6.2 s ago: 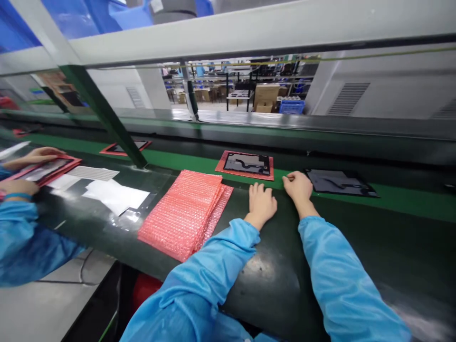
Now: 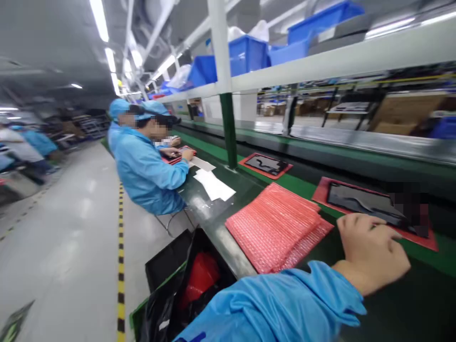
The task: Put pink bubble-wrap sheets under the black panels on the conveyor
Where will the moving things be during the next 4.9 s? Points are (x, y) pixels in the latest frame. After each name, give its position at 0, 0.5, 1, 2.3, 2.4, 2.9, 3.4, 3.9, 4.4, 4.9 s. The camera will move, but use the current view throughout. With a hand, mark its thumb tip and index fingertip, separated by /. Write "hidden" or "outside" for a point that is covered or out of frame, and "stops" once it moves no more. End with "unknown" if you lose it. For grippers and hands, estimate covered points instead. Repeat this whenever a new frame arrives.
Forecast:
pink bubble-wrap sheet: (272, 224) (269, 219) (304, 204) (412, 270) (442, 274) outside outside stops
left hand: (388, 238)/(395, 235) (295, 231)/(289, 227) (308, 219)/(304, 222) (430, 301)/(439, 313) (452, 302)/outside outside outside (394, 274)/(402, 268) (307, 216)/(306, 212) (305, 213)/(300, 209)

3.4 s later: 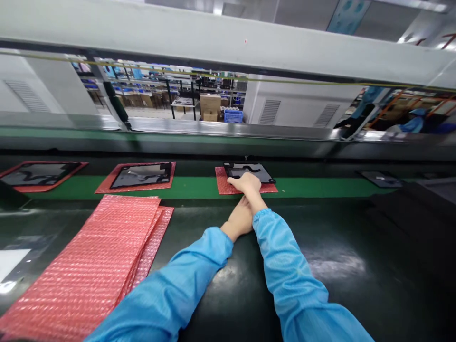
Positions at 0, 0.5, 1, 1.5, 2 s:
black panel: (249, 173) (218, 194) (163, 208) stops
left hand: (261, 215)/(262, 201) (212, 210)/(214, 203) (159, 203)/(160, 199) (156, 201)/(152, 200) (155, 195)/(157, 189)
right hand: (228, 181)/(242, 183) (232, 180)/(235, 183) (233, 175)/(234, 170) (228, 178)/(227, 176) (220, 180)/(221, 180)

